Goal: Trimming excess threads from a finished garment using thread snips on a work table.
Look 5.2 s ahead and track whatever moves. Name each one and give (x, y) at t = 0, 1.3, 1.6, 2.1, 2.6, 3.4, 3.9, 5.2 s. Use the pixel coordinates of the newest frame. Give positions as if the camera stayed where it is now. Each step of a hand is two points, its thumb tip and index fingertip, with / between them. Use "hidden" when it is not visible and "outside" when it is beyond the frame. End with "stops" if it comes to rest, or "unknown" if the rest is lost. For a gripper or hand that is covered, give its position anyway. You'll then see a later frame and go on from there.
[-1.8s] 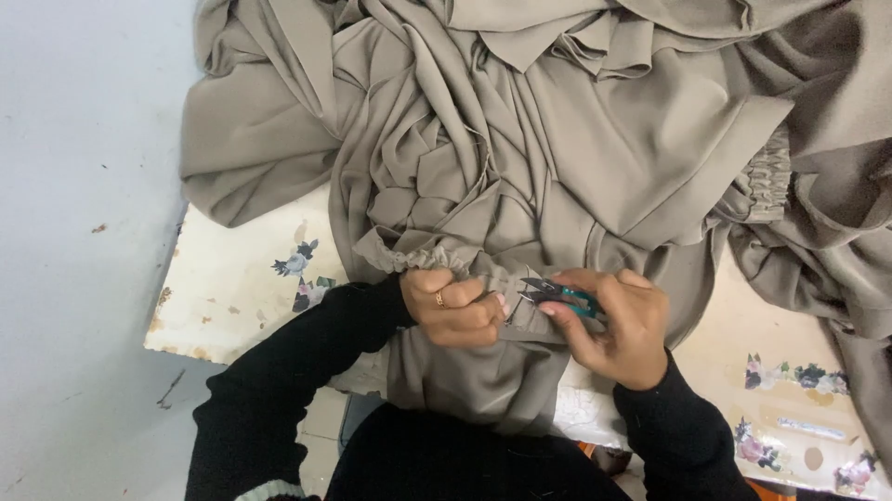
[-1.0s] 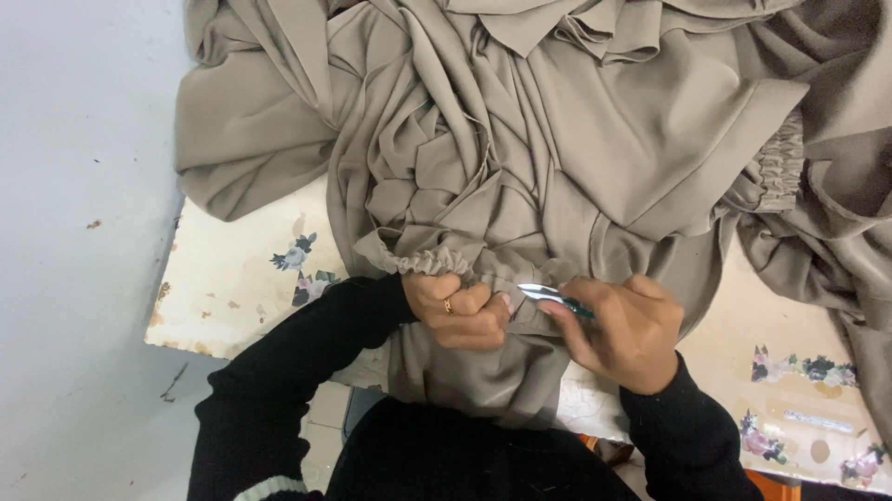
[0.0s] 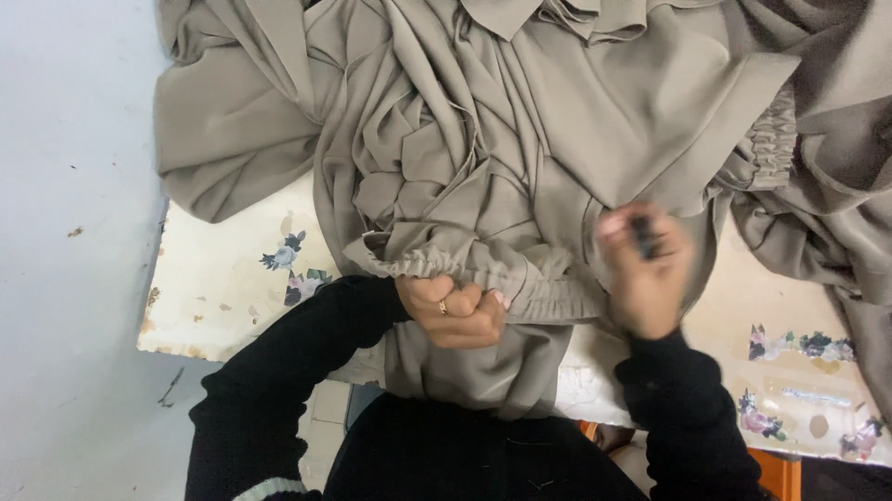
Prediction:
teal thread snips: (644, 238) (548, 282) (551, 280) (563, 317) (516, 294) (640, 277) (535, 369) (538, 298)
taupe garment with elastic waistband: (474, 276) (462, 275) (462, 275) (460, 277) (458, 283) (473, 286) (464, 297) (463, 301)
left hand: (495, 297)/(489, 304) (488, 291)/(483, 299) (491, 295)/(481, 307) (493, 269)/(469, 293) (488, 271)/(474, 302) (483, 287)/(479, 303) (463, 279)/(454, 286) (499, 266)/(483, 264)
right hand: (607, 216)/(609, 224) (523, 286)/(538, 275) (537, 285)/(547, 276) (542, 355)/(549, 293) (517, 301)/(522, 293) (594, 252)/(603, 272) (507, 364)/(491, 337) (526, 298)/(539, 290)

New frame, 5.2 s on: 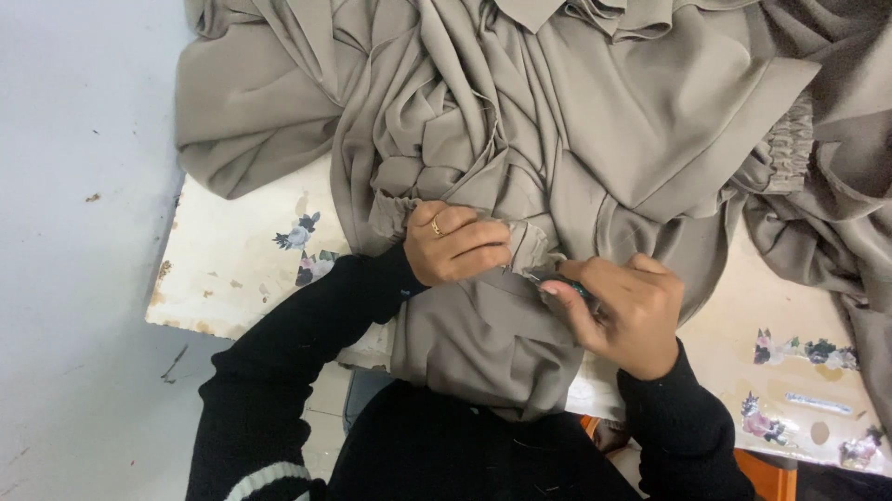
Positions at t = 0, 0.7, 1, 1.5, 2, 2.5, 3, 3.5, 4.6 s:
teal thread snips: (557, 284) (582, 269) (576, 275) (584, 268) (583, 290) (636, 240) (619, 213) (565, 280) (634, 165)
taupe garment with elastic waistband: (482, 284) (489, 286) (492, 287) (494, 279) (493, 277) (503, 281) (505, 290) (497, 292) (507, 311)
left hand: (521, 250)/(503, 248) (524, 246)/(508, 259) (518, 243)/(510, 260) (521, 272)/(516, 280) (532, 217)/(534, 217) (519, 209)/(501, 237) (527, 221)/(518, 253) (551, 217)/(542, 190) (525, 224)/(522, 185)
right hand: (546, 284)/(559, 277) (556, 269)/(573, 257) (548, 274)/(562, 262) (558, 262)/(572, 253) (536, 292)/(572, 237) (600, 230)/(620, 200) (587, 206)/(588, 207) (515, 273)/(534, 275) (556, 177)/(579, 94)

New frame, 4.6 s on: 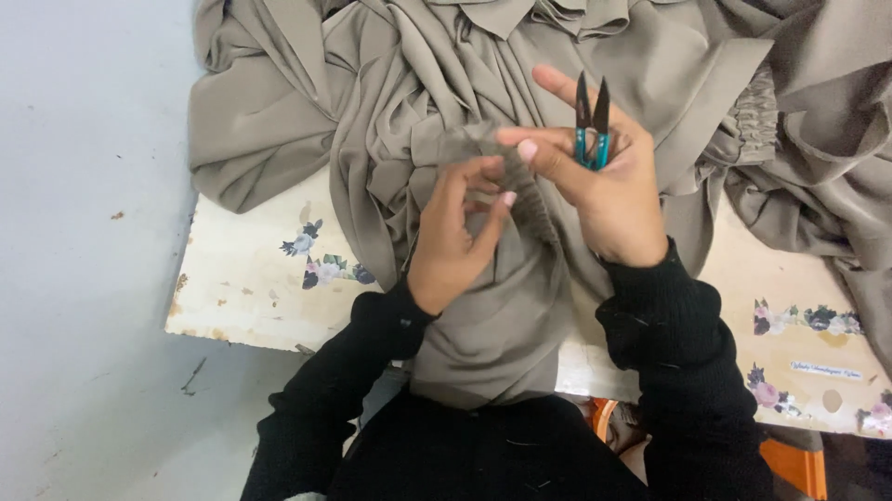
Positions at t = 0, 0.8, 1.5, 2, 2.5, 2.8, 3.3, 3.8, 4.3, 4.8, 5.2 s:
teal thread snips: (591, 128) (587, 177) (685, 186) (804, 41) (666, 103) (662, 109) (666, 102) (670, 83) (606, 95) (603, 97) (641, 123)
taupe garment with elastic waistband: (495, 278) (501, 285) (498, 270) (490, 181) (478, 213) (483, 181) (498, 167) (505, 168) (504, 172) stops
left hand: (506, 200)/(499, 164) (494, 299)/(493, 284) (472, 160)/(513, 132) outside (548, 166)/(567, 86) (516, 96)/(534, 84) (529, 35)/(549, 67) (512, 69)/(494, 84) (510, 81)/(496, 87) (512, 89)/(499, 93) (526, 48)/(534, 60)
right hand: (521, 144)/(537, 73) (548, 177)/(555, 163) (631, 182)/(652, 163) (711, 49)/(749, 25) (624, 91)/(622, 107) (620, 121)/(629, 107) (636, 102)/(641, 126) (616, 101)/(664, 47) (609, 96)/(622, 84) (621, 101)/(622, 88) (598, 138)/(604, 114)

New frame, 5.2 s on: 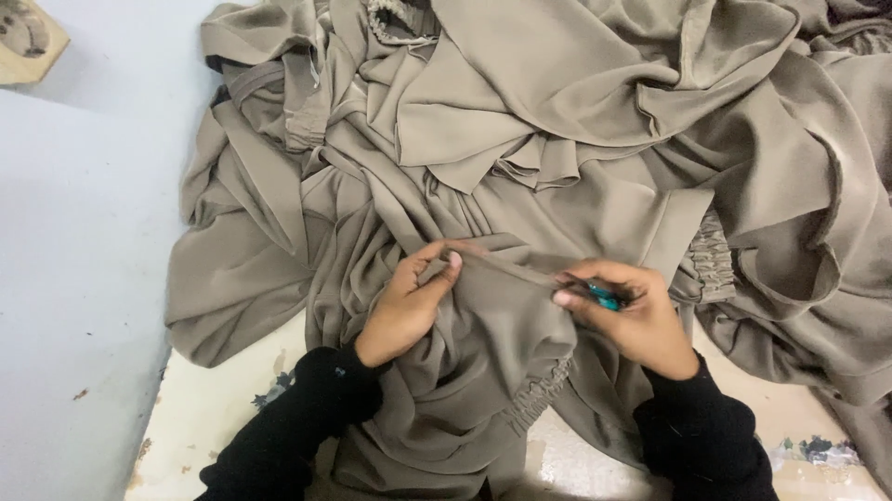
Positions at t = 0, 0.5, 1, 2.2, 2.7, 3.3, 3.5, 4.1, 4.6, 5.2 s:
teal thread snips: (596, 294) (597, 318) (575, 342) (593, 347) (546, 327) (588, 319) (578, 311) (573, 372) (538, 406) (530, 372)
taupe garment with elastic waistband: (471, 351) (473, 370) (467, 385) (473, 390) (472, 393) (447, 369) (447, 367) (442, 368) (447, 379) (453, 389)
left hand: (477, 245)/(489, 242) (504, 327)/(457, 301) (518, 339)/(470, 316) (509, 328)/(480, 310) (514, 338)/(467, 333) (403, 238)/(410, 260) (414, 265)/(437, 261) (436, 273)/(458, 265) (481, 324)/(450, 228) (485, 336)/(460, 241)
right hand: (558, 305)/(561, 283) (556, 313)/(555, 315) (540, 342)/(540, 315) (556, 346)/(582, 313) (553, 333)/(560, 315) (546, 335)/(556, 291) (556, 313)/(553, 299) (552, 337)/(544, 345) (520, 383)/(533, 356) (526, 353)/(526, 346)

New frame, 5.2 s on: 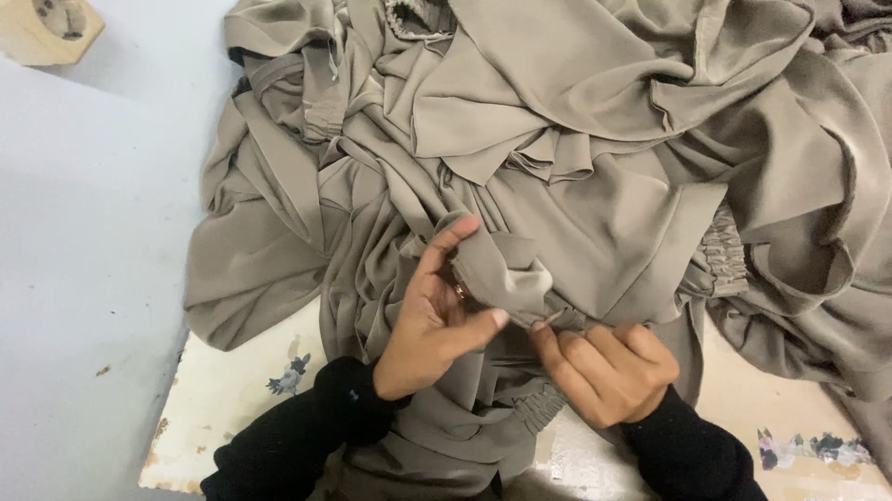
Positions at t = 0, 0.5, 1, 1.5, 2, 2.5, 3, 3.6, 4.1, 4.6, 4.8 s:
teal thread snips: (546, 349) (540, 322) (532, 320) (569, 379) (586, 362) (538, 322) (545, 371) (561, 314) (541, 331) (619, 321) (615, 352)
left hand: (503, 314)/(480, 222) (489, 297)/(472, 222) (492, 300)/(477, 227) (499, 305)/(486, 238) (488, 297)/(471, 232) (490, 301)/(481, 237) (494, 300)/(500, 250) (482, 287)/(485, 239) (488, 293)/(486, 239) (488, 289)/(501, 254) (502, 308)/(512, 273)
right hand: (543, 330)/(543, 324) (546, 324)/(556, 305) (544, 320)/(542, 303) (547, 347)/(544, 319) (557, 337)/(558, 326) (543, 325)/(547, 311) (557, 331)/(522, 325) (559, 324)/(564, 298) (550, 327)/(546, 321) (599, 292)/(592, 286) (565, 351)/(575, 305)

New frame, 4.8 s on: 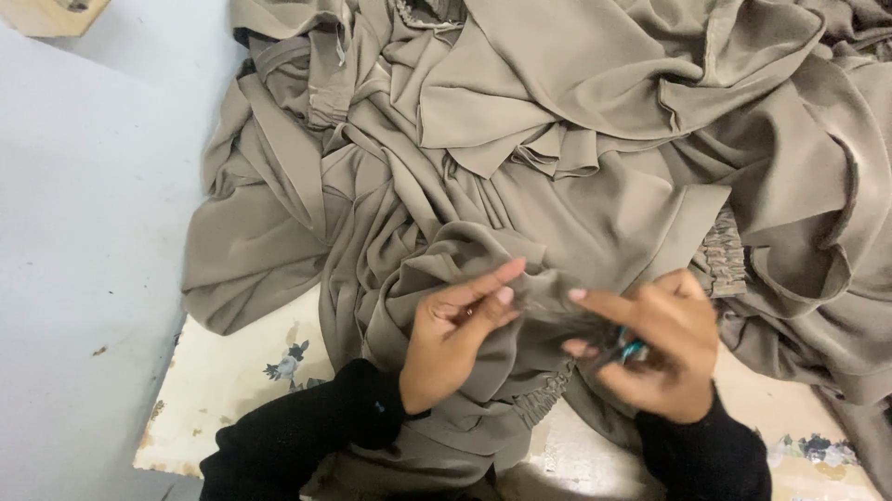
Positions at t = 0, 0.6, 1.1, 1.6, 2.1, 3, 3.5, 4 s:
teal thread snips: (620, 349) (637, 396) (600, 389) (566, 383) (569, 321) (565, 359) (600, 335) (615, 325)
taupe garment with elastic waistband: (479, 362) (477, 364) (477, 375) (475, 364) (478, 374) (467, 364) (453, 378) (438, 357)
left hand: (509, 302)/(521, 268) (510, 296)/(520, 256) (536, 335)/(509, 245) (546, 356)/(515, 257) (526, 329)/(491, 229) (545, 361)/(463, 241) (520, 316)/(532, 296) (335, 187)/(320, 131)
right hand: (571, 347)/(582, 301) (576, 383)/(577, 378) (549, 311)/(571, 345) (557, 335)/(528, 340) (553, 332)/(562, 308) (532, 358)/(552, 299) (600, 331)/(561, 300) (623, 331)/(571, 320)

